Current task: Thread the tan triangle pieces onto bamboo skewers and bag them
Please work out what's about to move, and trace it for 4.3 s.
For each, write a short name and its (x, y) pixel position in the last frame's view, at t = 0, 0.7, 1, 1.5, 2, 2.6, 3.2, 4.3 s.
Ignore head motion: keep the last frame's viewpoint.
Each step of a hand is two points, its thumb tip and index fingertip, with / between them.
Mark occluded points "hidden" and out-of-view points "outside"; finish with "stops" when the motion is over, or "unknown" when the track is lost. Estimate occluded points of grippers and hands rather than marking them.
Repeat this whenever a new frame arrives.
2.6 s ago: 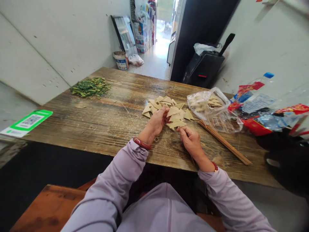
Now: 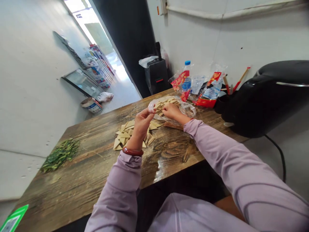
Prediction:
bundle of bamboo skewers: (178, 127) (178, 127) (190, 131) (186, 135) (172, 140) (174, 141) (176, 139) (194, 135)
left hand: (157, 114)/(155, 113) (150, 121)/(150, 117) (141, 129)/(142, 127) (141, 133)/(144, 133) (154, 140)/(155, 138) (153, 140)/(155, 144) (155, 141)/(157, 143) (140, 136)/(142, 139)
right hand: (164, 111)/(164, 113) (168, 112)/(168, 116) (188, 127)/(186, 126) (185, 135)/(185, 133) (176, 140)/(175, 136) (176, 141)/(172, 136) (176, 140)/(172, 136) (167, 135)/(164, 132)

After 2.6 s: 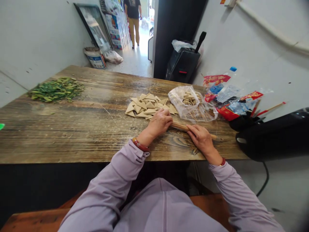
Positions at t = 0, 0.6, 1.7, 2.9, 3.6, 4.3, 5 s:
bundle of bamboo skewers: (193, 130) (193, 130) (211, 133) stops
single bamboo skewer: hidden hidden (195, 119) (185, 131) (180, 134) stops
tan triangle piece: hidden hidden (163, 104) (164, 116) (159, 107) (160, 108) (161, 108)
left hand: (172, 120)/(171, 126) (173, 122)/(172, 125) (163, 110)/(163, 114) (164, 117)/(161, 117) (160, 107)/(156, 108) stops
right hand: (189, 132)/(185, 126) (190, 131)/(186, 126) (194, 122)/(190, 117) (175, 112)/(172, 113) (168, 120)/(163, 117) stops

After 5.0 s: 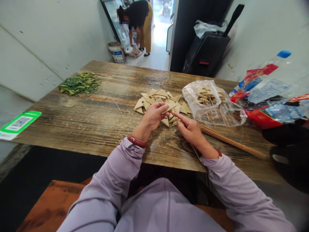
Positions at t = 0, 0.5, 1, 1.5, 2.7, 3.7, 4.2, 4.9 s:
left hand: (171, 106)/(167, 107) (173, 108)/(167, 108) (174, 109)/(169, 109) (172, 103)/(170, 112) (175, 108)/(168, 117) (175, 108)/(167, 117) (173, 107)/(169, 115) (169, 104)/(165, 112)
right hand: (177, 122)/(171, 115) (177, 122)/(173, 120) (178, 121)/(173, 120) (178, 119)/(174, 119) (176, 121)/(171, 120) (175, 118)/(171, 119) (174, 118)/(171, 120) (174, 122)/(172, 124)

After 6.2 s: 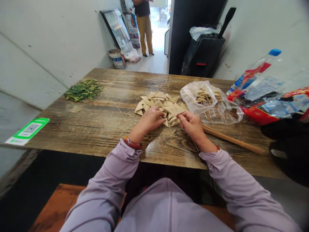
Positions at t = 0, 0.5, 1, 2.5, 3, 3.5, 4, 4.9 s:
single bamboo skewer: (188, 131) (187, 130) (188, 131) (182, 133) stops
tan triangle piece: (178, 110) (177, 111) (176, 113) (171, 120) stops
tan triangle piece: hidden (165, 118) (153, 97) (157, 103) (157, 103) (158, 103) (159, 104) (161, 105)
left hand: (165, 119)/(165, 118) (164, 123)/(165, 122) (161, 100)/(158, 102) (160, 101)/(159, 101) (160, 101)/(158, 101) (160, 102)/(159, 101) (163, 103)/(162, 103) (163, 102)/(163, 105)
right hand: (177, 114)/(178, 120) (177, 114)/(178, 120) (177, 117)/(176, 122) (172, 125)/(174, 130) stops

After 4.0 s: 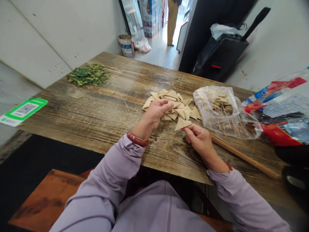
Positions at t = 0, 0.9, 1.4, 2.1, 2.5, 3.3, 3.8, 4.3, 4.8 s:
single bamboo skewer: (193, 141) (192, 143) (192, 143) (188, 142) (188, 140) (189, 137) (189, 137) (194, 135) (194, 135)
tan triangle piece: (182, 124) (182, 124) (182, 123) (180, 121) (180, 120) (177, 118) (178, 117) (186, 113) (186, 113)
tan triangle piece: (173, 104) (175, 106) (177, 106) (176, 106) (177, 106) (178, 108) (179, 107) (183, 104) (184, 104)
left hand: (178, 104)/(176, 103) (179, 103)/(177, 106) (181, 104)/(178, 108) (179, 103)/(177, 106) (178, 104)/(178, 108) (178, 104)/(177, 111) (180, 101)/(180, 107) (168, 105)/(168, 106) (170, 111)/(167, 114)
right hand: (184, 128)/(183, 134) (185, 128)/(182, 132) (184, 127)/(180, 130) (182, 126)/(180, 130) (182, 125)/(179, 129) (181, 127)/(179, 131) (182, 125)/(180, 129) (188, 121)/(185, 125) (188, 121)/(185, 125)

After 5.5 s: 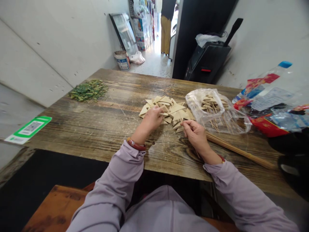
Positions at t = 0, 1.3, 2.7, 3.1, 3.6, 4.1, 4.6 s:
tan triangle piece: (180, 116) (173, 123) stops
tan triangle piece: (177, 108) (169, 116) (170, 115) (170, 116) stops
tan triangle piece: (164, 112) (158, 104) (162, 104) (161, 103) (161, 104) stops
left hand: (162, 115)/(165, 115) (160, 105)/(158, 99) (162, 106)/(161, 104) (159, 104)/(157, 104) (160, 104)/(158, 103) (162, 105)/(158, 104) (164, 107)/(161, 106)
right hand: (183, 123)/(180, 127) (178, 130)/(176, 133) (179, 129)/(176, 131) stops

